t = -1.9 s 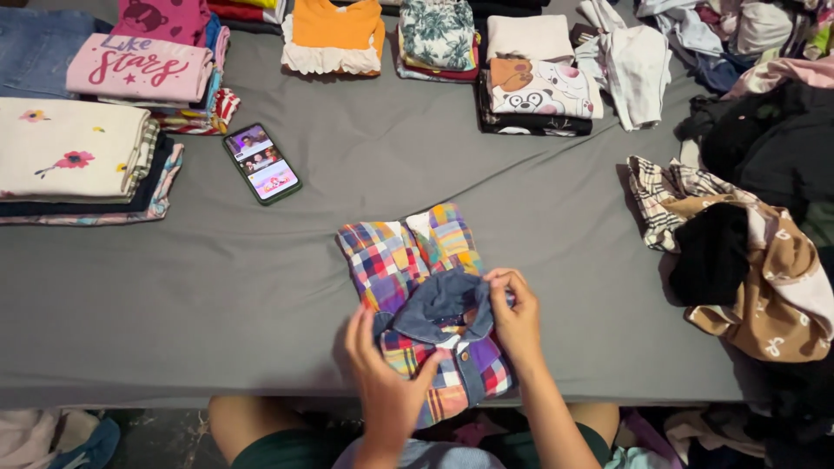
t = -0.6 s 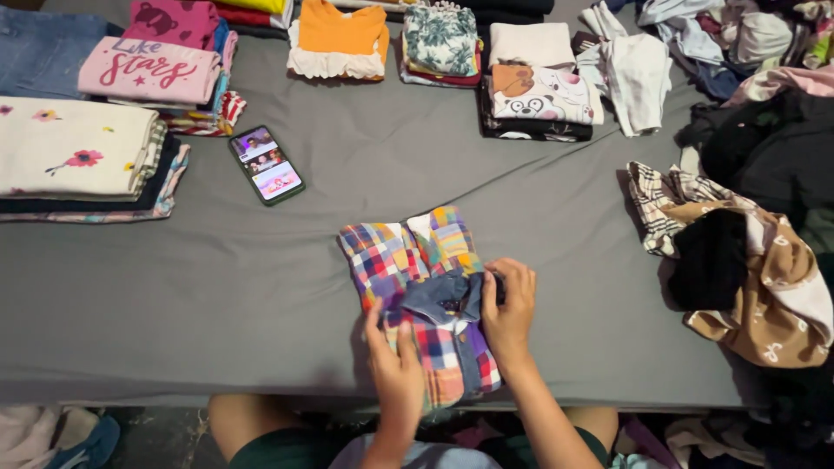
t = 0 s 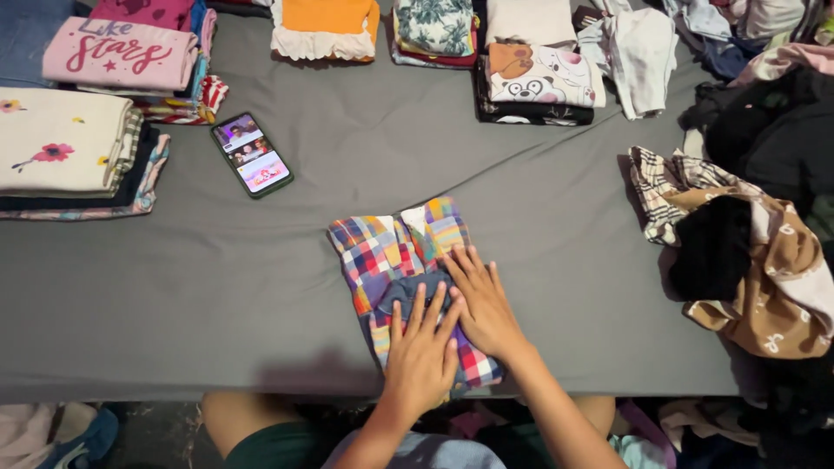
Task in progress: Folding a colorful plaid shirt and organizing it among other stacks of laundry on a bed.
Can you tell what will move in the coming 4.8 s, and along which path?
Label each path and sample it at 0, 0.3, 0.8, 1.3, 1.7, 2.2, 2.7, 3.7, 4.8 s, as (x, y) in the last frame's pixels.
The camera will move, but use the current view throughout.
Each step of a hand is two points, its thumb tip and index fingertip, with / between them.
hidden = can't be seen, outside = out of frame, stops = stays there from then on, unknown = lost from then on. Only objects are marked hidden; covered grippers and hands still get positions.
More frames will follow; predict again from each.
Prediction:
colorful plaid shirt: (414, 297) (417, 299) (415, 300) (418, 309) (424, 314) (431, 306) (430, 313) (411, 285) (425, 307)
left hand: (451, 342)/(459, 300) (443, 329)/(445, 284) (457, 291)/(444, 290) (404, 253)/(388, 241) (418, 259)/(410, 266) (434, 293)/(434, 277) (405, 368)/(397, 356) (405, 309)/(350, 288) (445, 345)/(462, 309)
right hand: (453, 291)/(448, 253) (470, 326)/(465, 275) (486, 389)/(458, 322) (489, 380)/(456, 330) (477, 407)/(475, 326) (487, 388)/(458, 324) (495, 363)/(507, 334) (469, 255)/(482, 246) (497, 356)/(525, 327)

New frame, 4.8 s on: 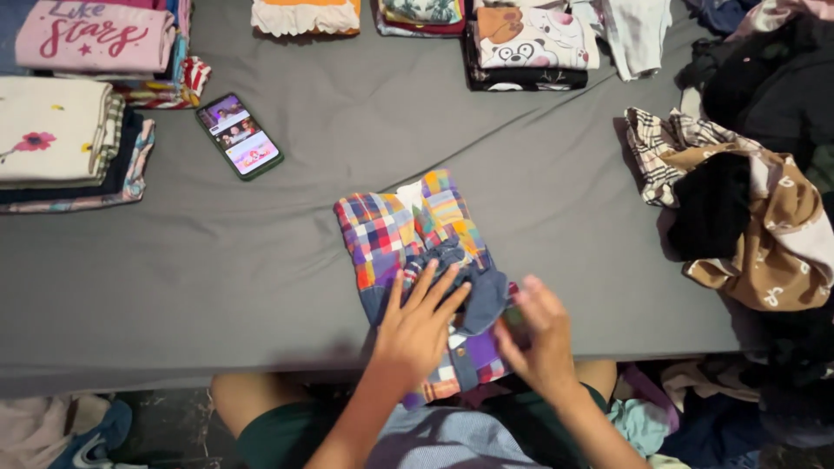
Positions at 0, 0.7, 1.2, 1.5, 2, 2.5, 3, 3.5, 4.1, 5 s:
colorful plaid shirt: (422, 280) (431, 231) (398, 230) (391, 232) (393, 233) (388, 229) (400, 223) (403, 226) (405, 232) outside
left hand: (445, 317)/(460, 280) (348, 226)/(392, 219) (375, 230)/(355, 231) (431, 223)/(416, 186) (427, 229)/(419, 190) (429, 229)/(420, 189) (417, 223)/(402, 182) (361, 252)/(350, 254) (373, 241)/(363, 229) outside
right hand: (496, 325)/(523, 293) (476, 209)/(459, 182) (433, 166)/(449, 177) (425, 169)/(438, 177) (446, 174)/(450, 146) (417, 167)/(423, 173) (396, 184)/(391, 169) (399, 195)/(400, 170) (436, 202)/(441, 202) (428, 162)/(441, 133)

